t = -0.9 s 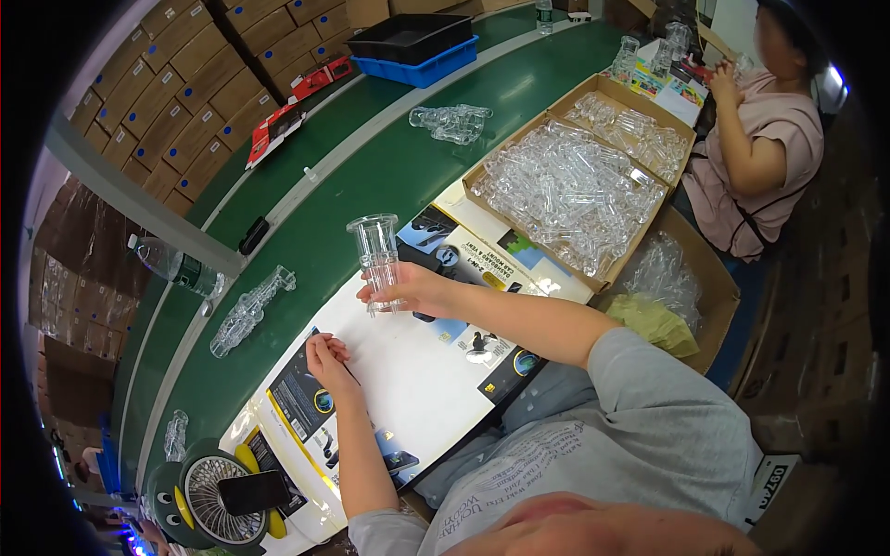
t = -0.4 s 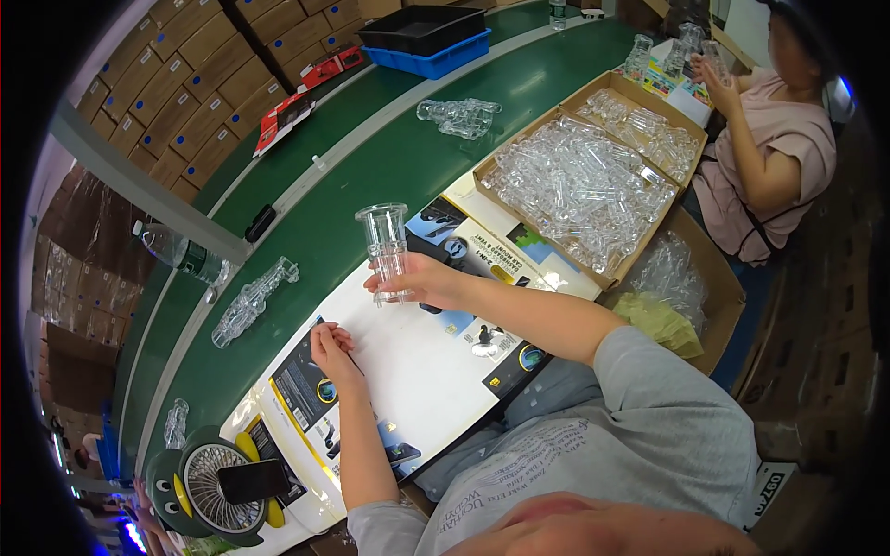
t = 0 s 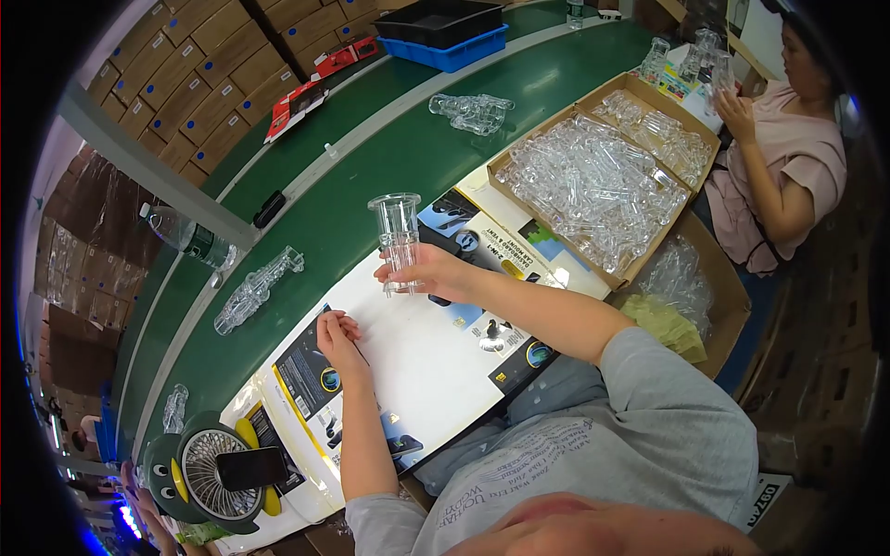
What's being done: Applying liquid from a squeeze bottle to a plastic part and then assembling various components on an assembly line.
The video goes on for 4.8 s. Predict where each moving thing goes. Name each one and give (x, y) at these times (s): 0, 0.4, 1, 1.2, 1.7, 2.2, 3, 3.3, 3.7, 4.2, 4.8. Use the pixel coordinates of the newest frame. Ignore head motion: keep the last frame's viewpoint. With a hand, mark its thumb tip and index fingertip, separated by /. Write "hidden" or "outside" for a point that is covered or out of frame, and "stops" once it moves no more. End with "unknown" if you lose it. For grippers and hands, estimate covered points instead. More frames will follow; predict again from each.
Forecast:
clear plastic flanged cylinder: (399, 242) (400, 243) (400, 242) (399, 242) (404, 221) (485, 92) (441, 118) (408, 187) (378, 271) (371, 359) (363, 318)
clear plastic body with side tubes: (473, 113) (473, 113) (473, 113) (473, 113) (473, 113) (473, 113) (407, 145) (351, 204) (342, 278) (325, 317) (297, 341)
left hand: (329, 313)/(342, 315) (329, 313)/(343, 315) (329, 314)/(343, 315) (329, 313)/(343, 315) (336, 308)/(349, 311) (347, 303)/(358, 306) (351, 300)/(362, 304) (348, 301)/(359, 305) (327, 307)/(343, 287) (286, 327)/(307, 303) (252, 353)/(265, 326)
right hand: (395, 276)/(384, 259) (396, 277)/(382, 257) (396, 276)/(383, 258) (395, 276)/(382, 258) (392, 231)/(390, 234) (457, 96)/(467, 104) (416, 124)/(422, 128) (399, 194)/(395, 199) (387, 309)/(383, 282) (396, 361)/(372, 345) (386, 343)/(367, 299)

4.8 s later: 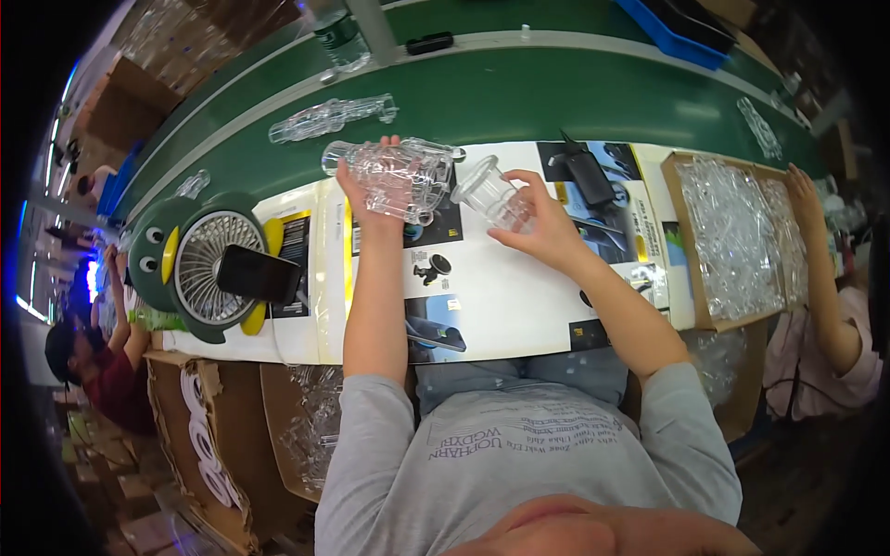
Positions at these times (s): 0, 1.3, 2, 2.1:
clear plastic flanged cylinder: (492, 196) (481, 223) stops
right hand: (498, 233)/(507, 181) (490, 254)/(487, 209) stops

